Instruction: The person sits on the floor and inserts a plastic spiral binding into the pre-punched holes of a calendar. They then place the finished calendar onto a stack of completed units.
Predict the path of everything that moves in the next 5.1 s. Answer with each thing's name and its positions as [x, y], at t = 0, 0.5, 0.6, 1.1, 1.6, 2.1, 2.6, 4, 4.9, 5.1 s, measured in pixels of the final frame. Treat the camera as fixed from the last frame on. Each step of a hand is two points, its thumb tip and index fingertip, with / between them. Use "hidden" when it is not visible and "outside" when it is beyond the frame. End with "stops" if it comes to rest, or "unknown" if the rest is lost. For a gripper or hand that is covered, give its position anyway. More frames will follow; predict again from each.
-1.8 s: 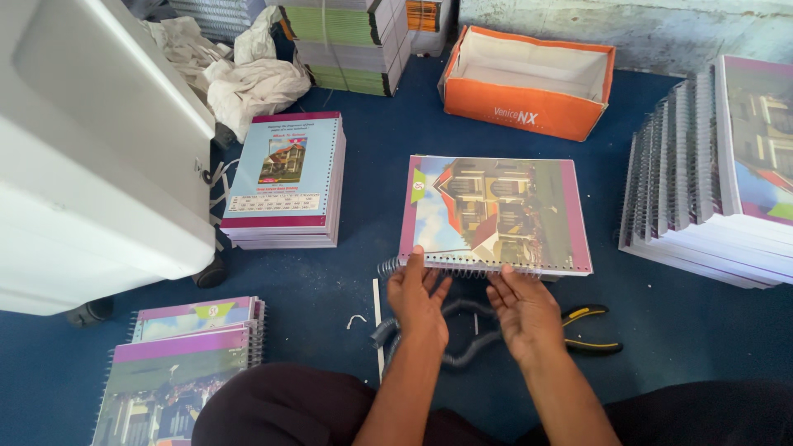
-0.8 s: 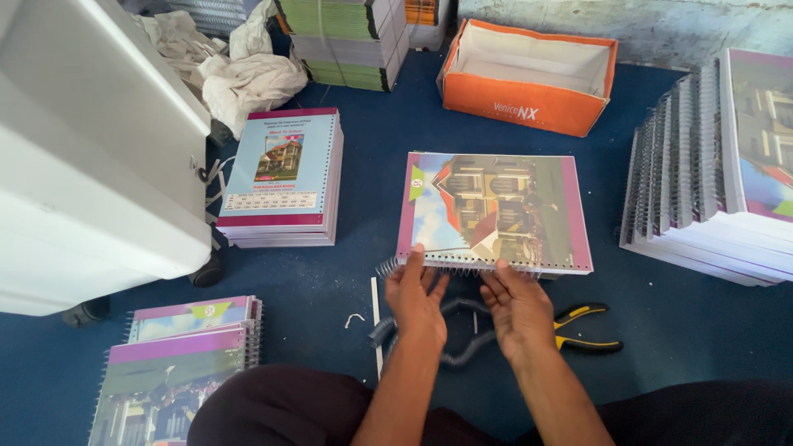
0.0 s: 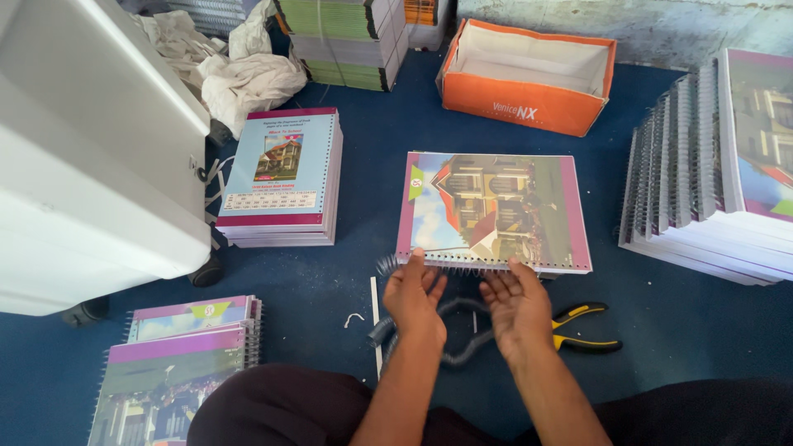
left hand: [417, 252]/[417, 261] [416, 249]/[420, 261] [414, 245]/[426, 265] [451, 252]/[446, 268] [405, 258]/[415, 254] [410, 257]/[418, 255] [447, 265]/[440, 257] [439, 254]/[448, 258] [417, 249]/[421, 263] [412, 253]/[428, 257]
right hand: [515, 260]/[506, 259] [515, 263]/[508, 263] [509, 268]/[504, 265] [516, 264]/[510, 265] [545, 276]/[545, 274] [549, 275]/[549, 277] [547, 259]/[533, 278] [519, 264]/[515, 265] [500, 263]/[491, 259] [492, 265]/[494, 264]

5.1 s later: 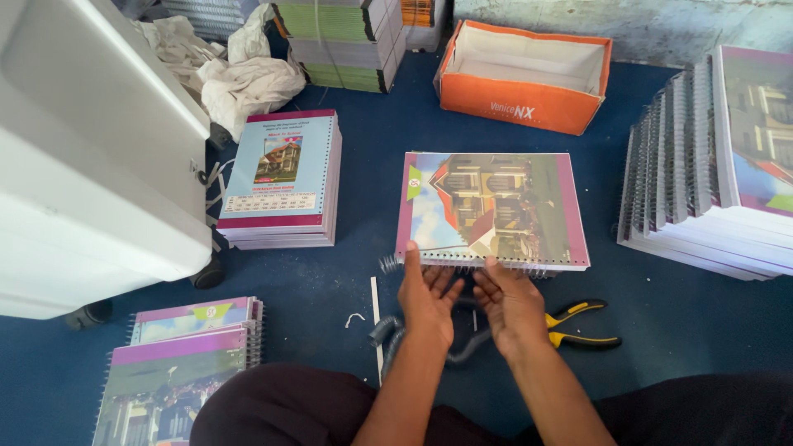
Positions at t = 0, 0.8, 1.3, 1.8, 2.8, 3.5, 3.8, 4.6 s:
left hand: [412, 252]/[428, 256] [421, 250]/[426, 259] [410, 245]/[420, 266] [440, 247]/[440, 266] [445, 257]/[442, 257] [452, 262]/[449, 256] [446, 251]/[451, 262] [423, 254]/[429, 250]
right hand: [492, 263]/[494, 262] [509, 260]/[498, 257] [520, 263]/[512, 262] [522, 259]/[510, 262] [552, 268]/[552, 270] [554, 252]/[538, 271] [550, 257]/[534, 261] [522, 251]/[510, 262]

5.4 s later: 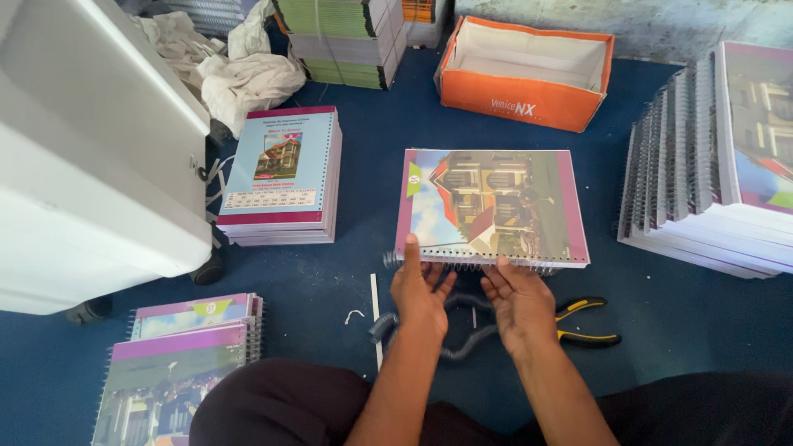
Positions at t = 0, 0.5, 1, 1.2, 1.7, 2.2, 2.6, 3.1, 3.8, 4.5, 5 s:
left hand: [411, 242]/[424, 250] [405, 244]/[425, 251] [446, 249]/[452, 262] [428, 250]/[433, 249] [406, 249]/[416, 248] [450, 251]/[446, 251] [439, 264]/[440, 264] [441, 273]/[442, 258] [452, 252]/[442, 257] [444, 254]/[440, 257] [462, 258]/[458, 253]
right hand: [503, 260]/[507, 255] [502, 258]/[508, 263] [512, 257]/[507, 260] [514, 253]/[505, 260] [506, 254]/[502, 265] [523, 254]/[520, 261] [554, 267]/[555, 269] [560, 266]/[559, 267] [562, 250]/[544, 269] [561, 251]/[543, 270] [522, 247]/[515, 266]

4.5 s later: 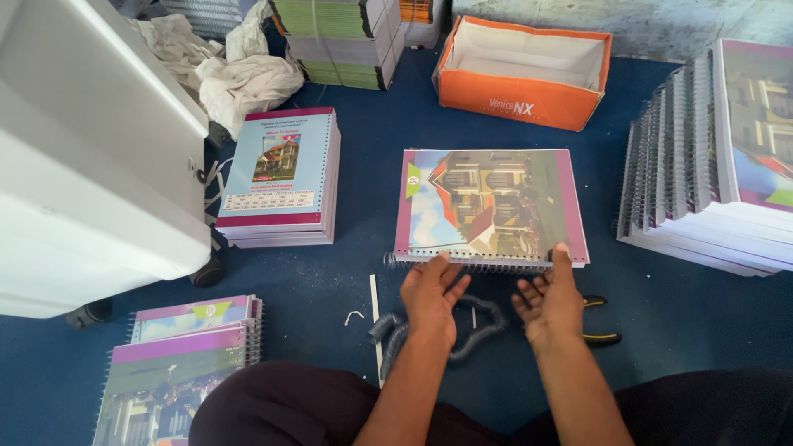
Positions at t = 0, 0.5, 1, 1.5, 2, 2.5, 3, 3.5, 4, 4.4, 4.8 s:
left hand: [443, 255]/[439, 258] [461, 258]/[458, 253] [423, 257]/[432, 252] [409, 252]/[423, 251] [403, 251]/[417, 252] [417, 247]/[430, 255] [436, 252]/[445, 257] [440, 255]/[443, 256] [442, 248]/[444, 269] [443, 248]/[446, 268] [439, 250]/[447, 258]
right hand: [559, 251]/[542, 270] [521, 247]/[514, 266] [502, 252]/[498, 262] [498, 255]/[501, 262] [496, 254]/[497, 262] [508, 257]/[505, 260] [511, 250]/[502, 264] [521, 252]/[512, 266] [560, 270]/[557, 270] [568, 269]/[568, 271] [568, 257]/[557, 269]

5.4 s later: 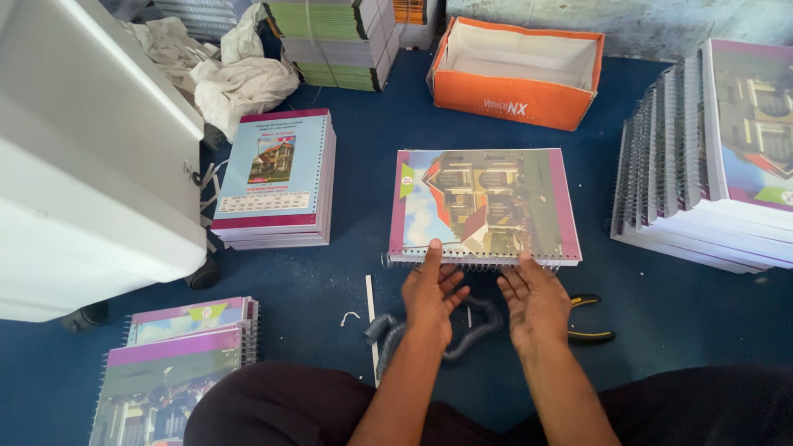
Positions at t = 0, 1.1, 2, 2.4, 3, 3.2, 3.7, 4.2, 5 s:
left hand: [437, 246]/[443, 261] [431, 248]/[437, 251] [416, 241]/[422, 261] [404, 249]/[412, 254] [444, 249]/[443, 259] [439, 246]/[442, 261] [456, 255]/[451, 254] [456, 260]/[455, 253] [431, 251]/[438, 253]
right hand: [526, 257]/[525, 258] [490, 251]/[489, 260] [524, 259]/[521, 256] [530, 254]/[521, 256] [555, 258]/[546, 261] [563, 270]/[559, 266] [568, 264]/[569, 267] [569, 246]/[554, 269] [529, 253]/[517, 253]

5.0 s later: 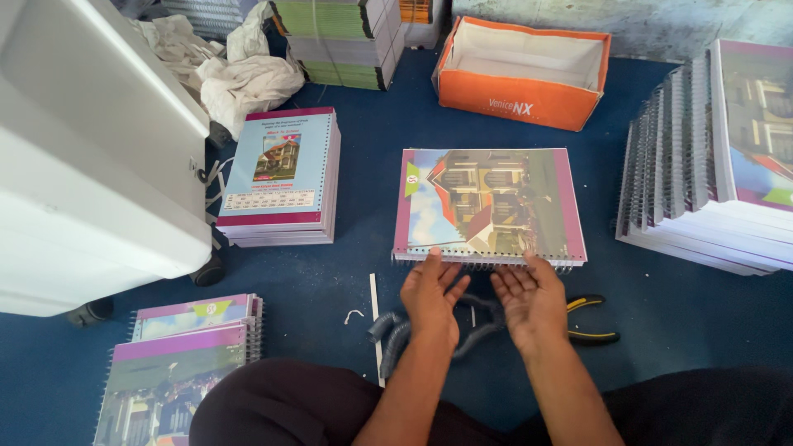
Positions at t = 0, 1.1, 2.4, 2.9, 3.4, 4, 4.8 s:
left hand: [434, 252]/[441, 253] [418, 245]/[424, 261] [428, 257]/[437, 251] [417, 258]/[429, 256] [421, 248]/[427, 268] stops
right hand: [532, 255]/[520, 254] [539, 256]/[535, 257] [514, 252]/[517, 261] [524, 250]/[519, 265] [575, 268]/[574, 267] [588, 258]/[577, 260] [564, 257]/[552, 257]

